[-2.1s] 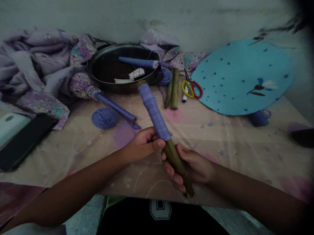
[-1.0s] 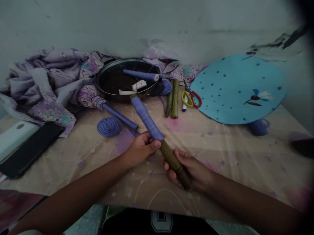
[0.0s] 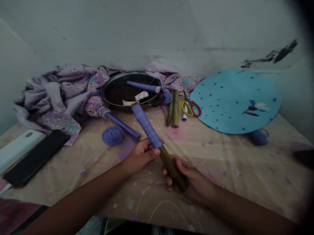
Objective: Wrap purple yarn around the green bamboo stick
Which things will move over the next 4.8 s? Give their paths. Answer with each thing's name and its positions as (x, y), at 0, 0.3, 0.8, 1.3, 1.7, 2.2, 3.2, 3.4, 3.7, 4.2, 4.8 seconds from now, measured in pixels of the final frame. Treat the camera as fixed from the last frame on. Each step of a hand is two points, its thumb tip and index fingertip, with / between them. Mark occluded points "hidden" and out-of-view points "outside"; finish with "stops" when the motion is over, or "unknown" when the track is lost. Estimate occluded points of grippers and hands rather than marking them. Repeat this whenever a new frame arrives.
green bamboo stick half wrapped in purple yarn: (159, 146) (158, 146) (159, 146) (161, 147) (167, 153) (170, 159) (170, 158) (173, 159) (176, 166) (177, 167) (173, 161)
left hand: (161, 151)/(161, 144) (158, 148)/(162, 146) (161, 152)/(164, 148) (160, 151)/(164, 151) (166, 161)/(171, 160) unknown
right hand: (176, 161)/(166, 161) (174, 161)/(168, 167) (174, 160)/(169, 168) (175, 160)/(165, 162) (179, 160)/(170, 176) (175, 166)/(169, 180) (177, 163)/(170, 174) (177, 162)/(171, 178) (178, 163)/(172, 183) (176, 165)/(173, 182) (177, 159)/(168, 173)

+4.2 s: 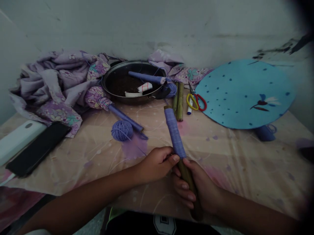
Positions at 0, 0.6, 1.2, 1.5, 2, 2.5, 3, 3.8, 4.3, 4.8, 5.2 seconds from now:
green bamboo stick half wrapped in purple yarn: (183, 161) (179, 155) (176, 155) (179, 156) (179, 152) (176, 152) (175, 153) (174, 151) (175, 153) (175, 150) (173, 149)
left hand: (183, 156)/(180, 164) (181, 152)/(176, 156) (179, 151)/(176, 152) (178, 154)/(178, 153) (178, 153)/(175, 152) (177, 154)/(174, 152) (178, 157)/(174, 155) (176, 155)/(175, 155) (176, 154)/(175, 155) (176, 155)/(174, 153) (176, 153)/(173, 151)
right hand: (181, 159)/(178, 175) (183, 152)/(173, 166) (183, 154)/(174, 166) (182, 155)/(173, 167) (182, 152)/(174, 169) (182, 153)/(174, 167) (180, 153)/(172, 166) (181, 154)/(172, 162) (179, 157)/(172, 164) (179, 156)/(173, 163) (183, 155)/(173, 160)

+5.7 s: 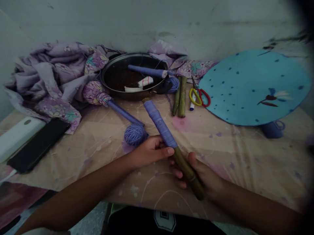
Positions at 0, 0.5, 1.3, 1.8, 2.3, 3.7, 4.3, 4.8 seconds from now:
left hand: (177, 153)/(176, 153) (177, 151)/(175, 150) (176, 152)/(175, 149) (177, 154)/(175, 150) (176, 152)/(176, 150) (183, 157)/(179, 159) (182, 152)/(176, 155) (181, 158)/(177, 155)
right hand: (188, 152)/(173, 164) (186, 152)/(174, 157) (182, 152)/(173, 159) (183, 152)/(174, 163) (182, 154)/(172, 162) (186, 149)/(175, 166) (183, 152)/(174, 162) (185, 153)/(175, 164)

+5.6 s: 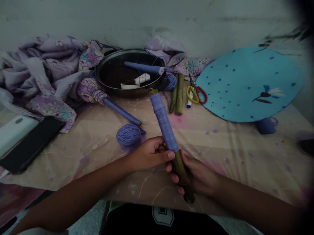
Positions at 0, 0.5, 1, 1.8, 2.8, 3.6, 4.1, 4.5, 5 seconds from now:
green bamboo stick half wrapped in purple yarn: (172, 146) (173, 144) (171, 144) (173, 141) (172, 143) (170, 143) (167, 143) (177, 139) (176, 139)
left hand: (177, 155)/(175, 153) (176, 152)/(174, 149) (176, 154)/(174, 151) (173, 146)/(172, 150) (174, 148)/(172, 144) (174, 154)/(168, 147) (175, 158)/(170, 144) (174, 149)/(172, 143) (174, 148)/(168, 148)
right hand: (177, 150)/(169, 162) (179, 146)/(171, 165) (179, 150)/(171, 157) (182, 151)/(172, 154) (182, 149)/(174, 155) (178, 153)/(170, 161) (180, 154)/(171, 164) (181, 156)/(174, 150) (183, 155)/(174, 151)

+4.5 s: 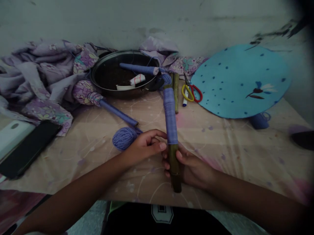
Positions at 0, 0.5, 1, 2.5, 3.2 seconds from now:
green bamboo stick half wrapped in purple yarn: (172, 138) (171, 138) (165, 140) (174, 146) (206, 155)
ball of purple yarn: (124, 138) (124, 138) (124, 138) (124, 138) (148, 155)
left hand: (169, 147)/(168, 141) (169, 146)/(164, 147) (171, 151)/(168, 148) (165, 154)/(161, 144) (152, 163)/(156, 150)
right hand: (176, 154)/(170, 149) (178, 153)/(170, 150) (178, 156)/(167, 156) (175, 148)/(176, 149) (208, 157)/(208, 159)

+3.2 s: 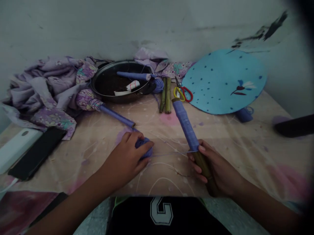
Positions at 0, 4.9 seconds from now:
green bamboo stick half wrapped in purple yarn: (194, 146) (224, 138)
right hand: (195, 147)/(197, 150) (223, 156)/(227, 156)

